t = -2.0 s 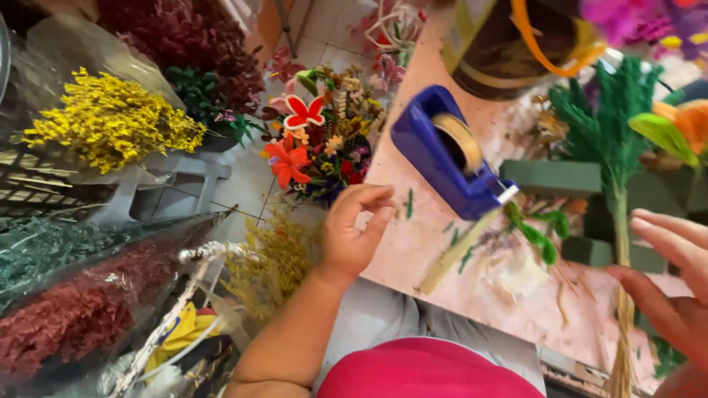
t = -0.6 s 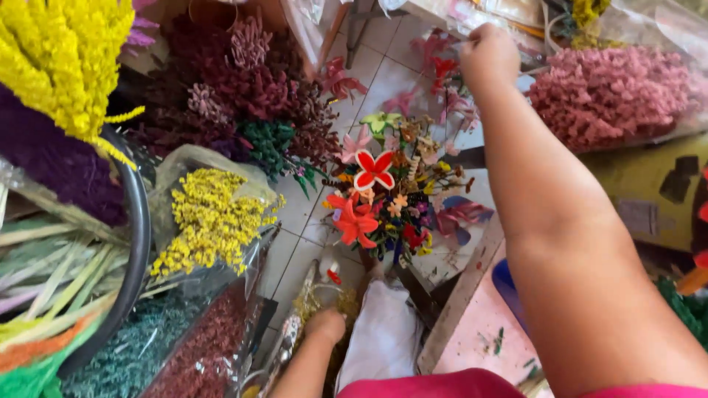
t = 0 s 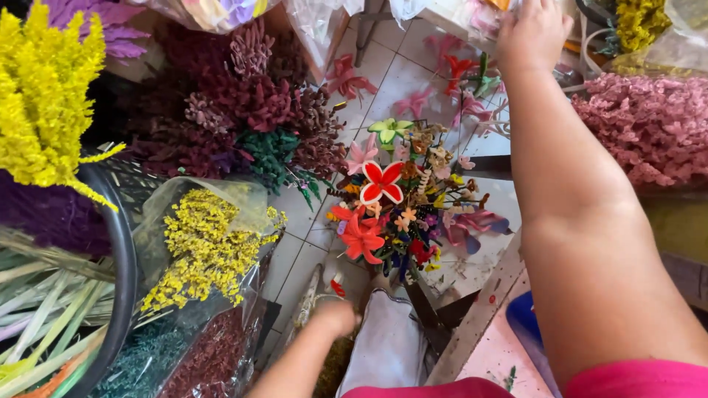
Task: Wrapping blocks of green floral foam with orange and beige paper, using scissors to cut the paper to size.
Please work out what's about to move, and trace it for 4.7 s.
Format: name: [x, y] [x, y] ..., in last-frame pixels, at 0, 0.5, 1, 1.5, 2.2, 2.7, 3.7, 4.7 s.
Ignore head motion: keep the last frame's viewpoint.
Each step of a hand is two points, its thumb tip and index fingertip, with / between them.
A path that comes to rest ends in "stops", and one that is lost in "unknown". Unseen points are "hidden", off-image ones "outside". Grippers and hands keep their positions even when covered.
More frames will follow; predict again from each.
orange and beige wrapping paper sheet: [498, 3] [498, 3] [520, 12] [526, 19] [558, 22] [545, 26] [549, 32] [561, 21]
stack of pale wrapping sheets in plastic: [478, 15] [504, 16] outside outside outside outside outside outside
left hand: [362, 318]/[348, 317] [471, 128]/[476, 130] [499, 24]/[509, 3] [511, 9]/[502, 6] [516, 3]/[514, 6] outside/[503, 22] [541, 4]/[527, 19] [550, 2]/[547, 9]
right hand: [511, 12]/outside [519, 26]/[528, 22] [543, 33]/[544, 36] [569, 30]/[569, 42] [632, 9]/[629, 28] [615, 25]/[615, 36] [594, 20]/[592, 32] [599, 23]/[593, 14]

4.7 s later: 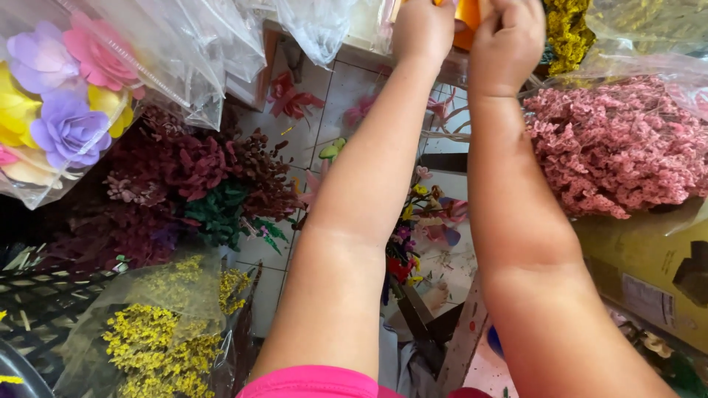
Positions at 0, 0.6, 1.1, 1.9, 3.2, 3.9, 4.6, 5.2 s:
orange and beige wrapping paper sheet: [465, 17] [440, 10] [445, 18] [434, 18] [440, 10] [451, 7] [424, 124] [357, 218]
stack of pale wrapping sheets in plastic: [487, 9] [478, 13] [491, 9] [476, 18] [493, 5] outside outside [490, 7]
left hand: outside/[450, 4] [440, 11]/[439, 22] [436, 19]/[435, 25] [431, 18]/[425, 27] [446, 12]/[445, 41] [455, 26]/[459, 49] [404, 229]/[406, 231] [326, 394]/[314, 361]
right hand: [502, 13]/[494, 5] [464, 28]/[489, 10] [504, 15]/[497, 19] [500, 11]/[495, 2] outside outside outside [411, 124]/[400, 109]

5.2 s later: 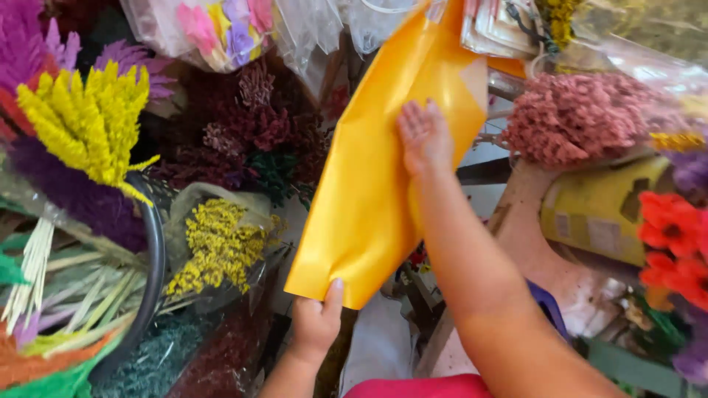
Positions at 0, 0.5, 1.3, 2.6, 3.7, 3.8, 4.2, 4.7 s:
orange and beige wrapping paper sheet: [382, 166] [335, 290] [445, 217] outside outside outside outside outside
left hand: [336, 284]/[331, 265] [294, 363]/[291, 338] outside outside outside outside outside outside
right hand: [433, 107]/[428, 100] [379, 237]/[381, 231] [580, 230]/[578, 230] outside outside outside outside outside

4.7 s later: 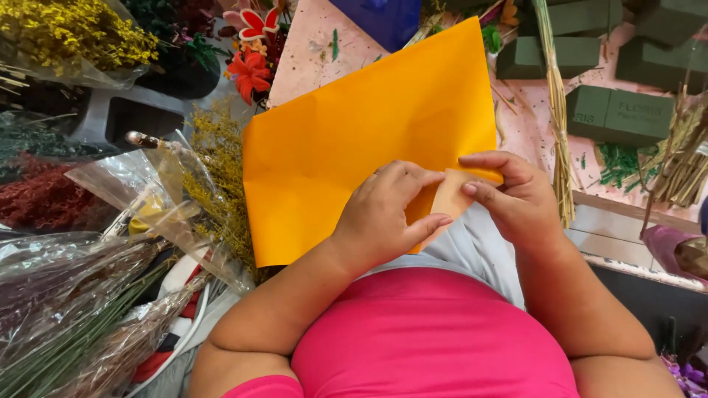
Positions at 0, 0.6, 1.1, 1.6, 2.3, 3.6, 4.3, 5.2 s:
orange and beige wrapping paper sheet: [371, 138] [371, 138] [442, 94] [467, 65] [493, 80] [469, 166] [475, 137] [460, 123]
left hand: [446, 219]/[444, 172] [424, 202]/[429, 196] unknown
right hand: [466, 187]/[469, 156] [490, 190]/[517, 109] [476, 131]/[502, 58] [561, 73]/[566, 42] [606, 89]/[601, 64] [631, 149]/[604, 129] [589, 124]/[639, 34] [593, 106]/[640, 56]

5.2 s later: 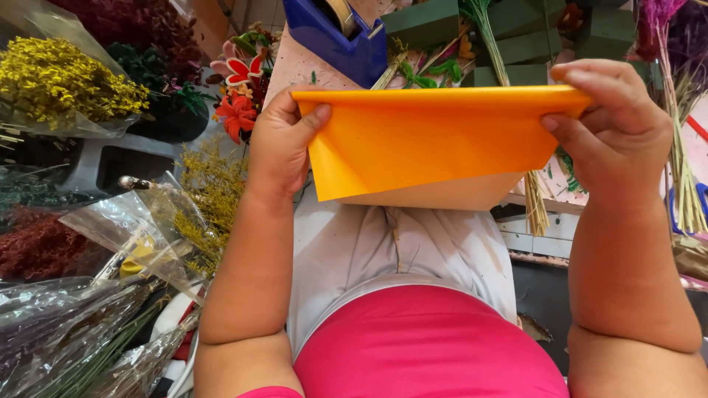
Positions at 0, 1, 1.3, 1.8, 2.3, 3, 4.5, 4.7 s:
orange and beige wrapping paper sheet: [431, 144] [449, 136] [449, 139] [447, 141] [459, 187] [440, 185] [400, 143] [397, 140]
left hand: [328, 109]/[321, 94] [340, 104]/[337, 76] [340, 112]/[335, 75] [342, 113]/[342, 71] [401, 138]/[428, 112] [366, 148]/[381, 113] [374, 54]/[374, 48] [370, 49]/[369, 49]
right hand: [546, 120]/[576, 76] [548, 137]/[577, 108] [544, 152]/[578, 128] [547, 161]/[582, 129] [476, 141]/[477, 97] [498, 166]/[498, 159] [522, 173]/[520, 164] [530, 165]/[527, 159]

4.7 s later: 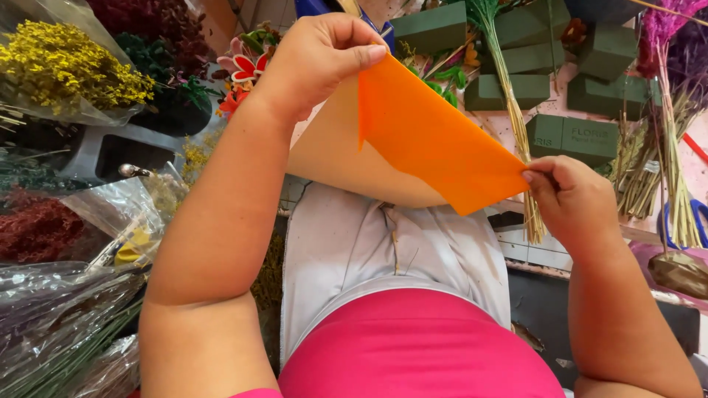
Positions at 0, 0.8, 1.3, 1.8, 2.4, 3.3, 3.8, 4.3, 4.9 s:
orange and beige wrapping paper sheet: [404, 144] [406, 128] [428, 133] [439, 137] [448, 155] [405, 139] [397, 135] [400, 135] [406, 144]
left hand: [384, 52]/[383, 53] [363, 21]/[363, 25] [356, 50]/[364, 25] [372, 74]/[370, 73] [429, 107]/[437, 93] [374, 83]/[370, 71] [371, 48]/[370, 51] [369, 41]/[373, 32] [339, 66]/[338, 64]
right hand: [533, 175]/[530, 170] [536, 162]/[541, 158] [567, 159]/[591, 134] [583, 158]/[606, 127] [497, 158]/[518, 84] [515, 152]/[520, 150] [517, 158]/[522, 159] [519, 165]/[521, 162] [521, 164]/[529, 162]

